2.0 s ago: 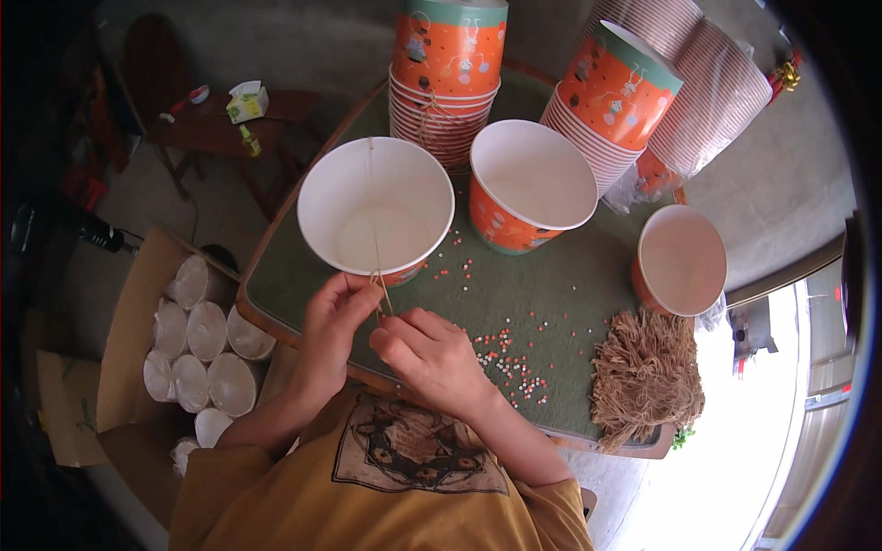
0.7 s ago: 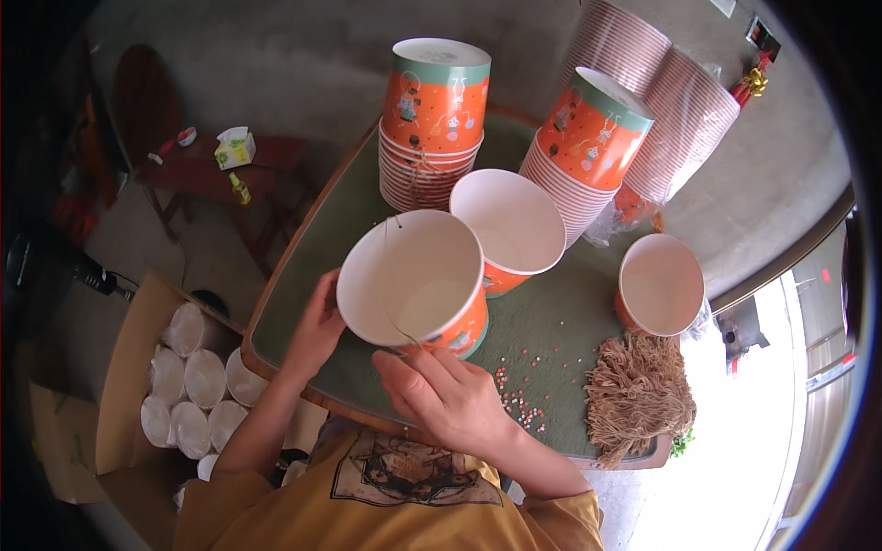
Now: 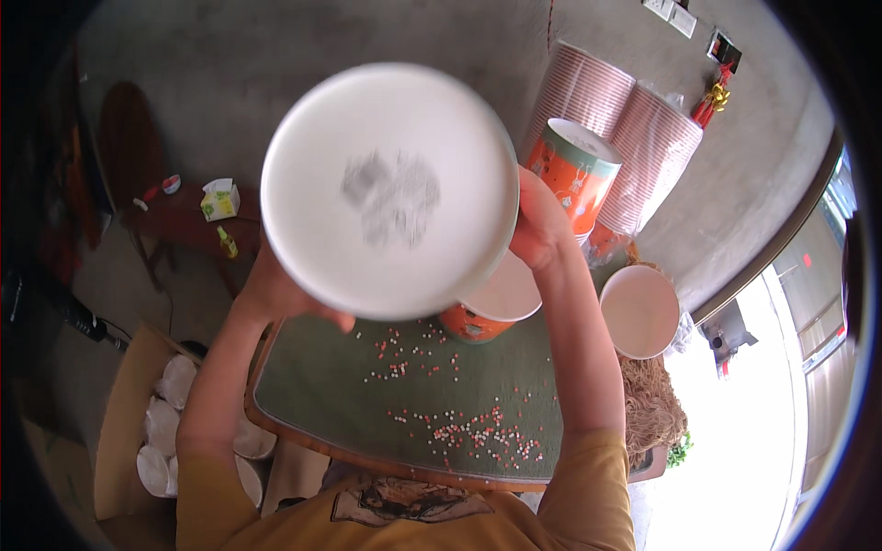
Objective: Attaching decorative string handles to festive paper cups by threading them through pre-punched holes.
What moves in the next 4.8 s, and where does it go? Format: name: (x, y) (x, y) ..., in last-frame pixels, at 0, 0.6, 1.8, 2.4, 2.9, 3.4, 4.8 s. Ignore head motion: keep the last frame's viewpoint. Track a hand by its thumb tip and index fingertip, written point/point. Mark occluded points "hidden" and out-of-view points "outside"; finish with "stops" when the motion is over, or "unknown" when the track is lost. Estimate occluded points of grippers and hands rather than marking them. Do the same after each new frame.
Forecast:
orange festive paper cup: (390, 193) (399, 90) (423, 137) (419, 154) stops
orange festive paper cup: (493, 300) (493, 300) (493, 300) (493, 300) (489, 283) (469, 314) (452, 315)
jute string: (444, 236) (471, 142) (458, 177) hidden hidden hidden hidden
left hand: (337, 346)/(344, 240) (371, 105)/(315, 50) (400, 156)/(372, 104) (376, 169)/(360, 130) (442, 307)/(448, 300) (440, 374)/(452, 363) (437, 374)/(452, 361)
right hand: (491, 148)/(491, 166) (471, 153)/(465, 171) (457, 176)/(468, 163) (476, 214)/(481, 190) (566, 362)/(564, 355) (587, 401)/(589, 396) (458, 386)/(462, 374)

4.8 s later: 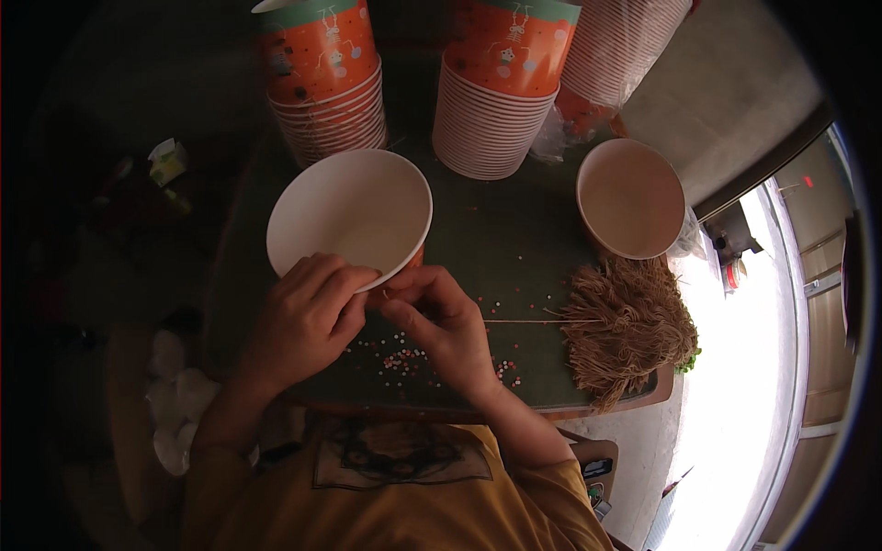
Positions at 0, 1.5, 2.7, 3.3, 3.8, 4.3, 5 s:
jute string: (503, 321) (524, 308) (473, 291) (439, 275) (431, 261) stops
left hand: (358, 297)/(369, 279) (387, 248)/(383, 244) (425, 255)/(423, 262) (418, 245)/(421, 251) (407, 249)/(410, 235) (405, 246)/(416, 228) (398, 267)/(416, 238)
right hand: (388, 308)/(393, 291) (426, 279)/(445, 259) (454, 203)/(440, 201) (416, 274)/(425, 269) (455, 252)/(457, 243) (421, 266)/(429, 251) (419, 261)/(426, 260)

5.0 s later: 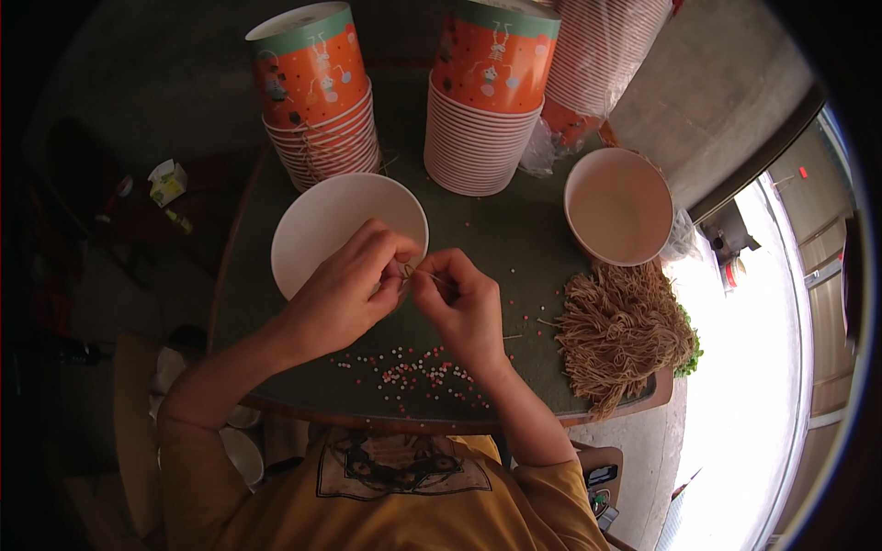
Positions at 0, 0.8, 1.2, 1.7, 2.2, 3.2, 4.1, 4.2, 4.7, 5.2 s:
orange festive paper cup: (349, 242) (349, 243) (350, 243) (350, 242) (348, 242) (332, 253) (328, 244) (327, 245) (325, 229) (315, 230)
jute string: (425, 275) (409, 277) (420, 276) (417, 277) (403, 287) (442, 351) (436, 364) (435, 365) (423, 369) (415, 332)
left hand: (395, 284)/(411, 256) (394, 275)/(399, 268) (404, 280)/(412, 244) (408, 286)/(418, 248) (396, 274)/(409, 253) (343, 344)/(335, 334) (354, 322)/(359, 327) (348, 314)/(355, 319) (311, 276)/(314, 282) (379, 281)/(351, 238)
right hand: (415, 278)/(422, 277) (409, 288)/(418, 283) (417, 278)/(426, 278) (421, 287)/(428, 278) (407, 298)/(413, 297) (375, 381)/(373, 377) (361, 385)/(366, 384) (361, 388)/(366, 385) (349, 383)/(352, 377) (513, 345)/(497, 342)

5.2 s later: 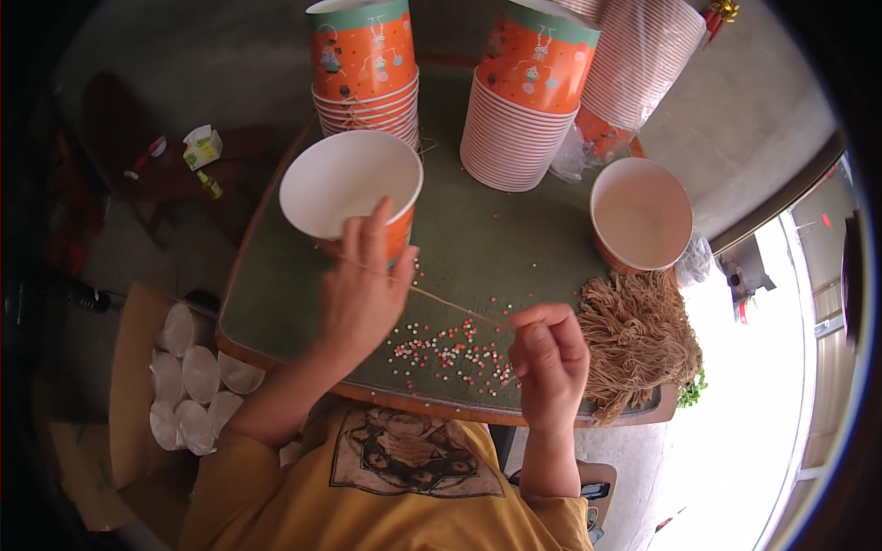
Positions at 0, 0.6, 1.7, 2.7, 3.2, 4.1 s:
orange festive paper cup: (353, 196) (360, 233) (357, 241) (361, 222) (365, 224) (372, 219)
jute string: (438, 299) (447, 249) (409, 260) (424, 220) (427, 224) (427, 237)
left hand: (408, 251)/(387, 205) (288, 216)/(286, 217) (375, 334)/(367, 321) (378, 283)/(380, 272) (382, 291)/(388, 268) (409, 250)/(407, 250)
right hand: (531, 323)/(516, 319) (484, 252)/(471, 242) (417, 352)/(411, 347) (403, 304)/(413, 300) (405, 293)/(410, 294) (426, 266)/(435, 255)

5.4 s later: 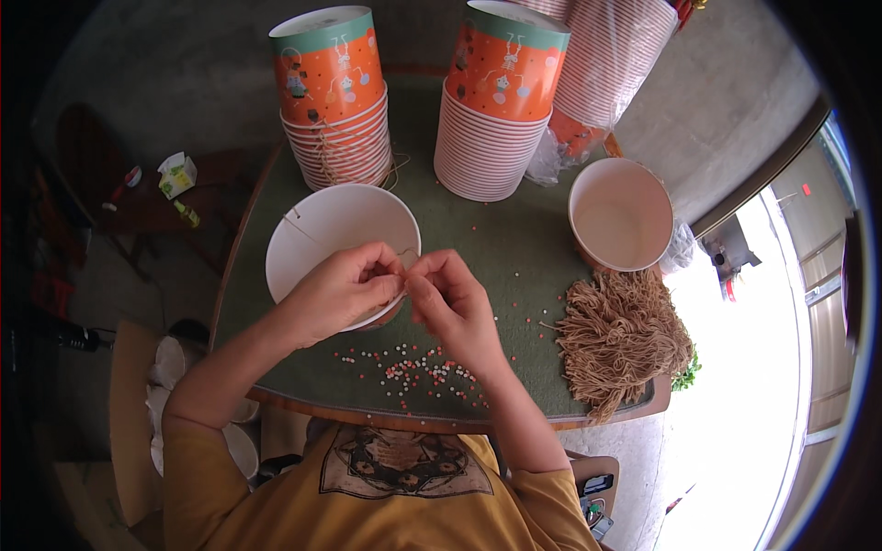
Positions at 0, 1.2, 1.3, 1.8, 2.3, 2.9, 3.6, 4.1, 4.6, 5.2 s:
orange festive paper cup: (343, 253) (349, 251) (349, 252) (354, 253) stops
jute string: (405, 255) (415, 258) (415, 259) (411, 275) (412, 279) (406, 289) (411, 289) (418, 287) (416, 285) (417, 293)
left hand: (401, 283)/(401, 282) (412, 271)/(409, 283) (411, 270)/(408, 282) (402, 272)/(413, 269) (406, 284)/(409, 275) (401, 295)/(400, 282) (405, 294)/(400, 283) (411, 294)/(406, 261) (412, 296)/(406, 262) (402, 297)/(410, 273)
right hand: (413, 280)/(414, 279) (426, 287)/(432, 272) (425, 288)/(432, 278) (410, 302)/(410, 290) (414, 294)/(424, 290) (415, 292)/(428, 293) (417, 299)/(425, 295) (424, 301)/(435, 288) (428, 301)/(426, 291) (429, 303)/(434, 300)

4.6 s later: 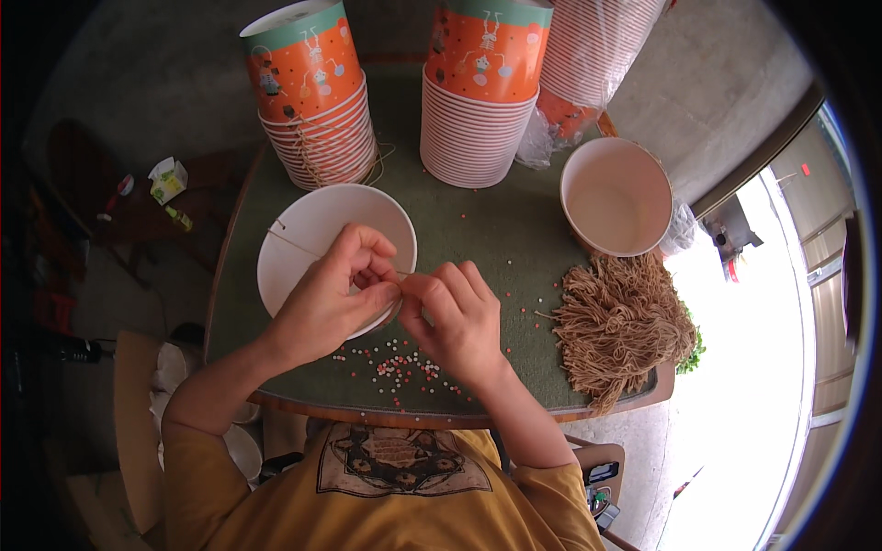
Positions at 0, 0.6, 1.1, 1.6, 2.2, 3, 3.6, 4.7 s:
orange festive paper cup: (336, 258) (334, 257) (333, 256) (331, 256) (345, 242) (353, 233) stops
jute string: (400, 280) (402, 288) (390, 302) (368, 295) (360, 289) (363, 301) (370, 277) (379, 281)
left hand: (396, 292)/(388, 256) (386, 292)/(392, 268) (375, 301)/(384, 288) (347, 361)/(344, 349) (353, 318)/(364, 325) (330, 306)/(340, 315) (335, 312)/(346, 313) (315, 296)/(324, 298)
right hand: (414, 295)/(409, 285) (415, 298)/(421, 294) (398, 317)/(400, 314) (389, 376)/(382, 363) (380, 389)/(365, 379) (374, 387)/(360, 379) (373, 364)/(361, 355) (370, 363)/(358, 352)

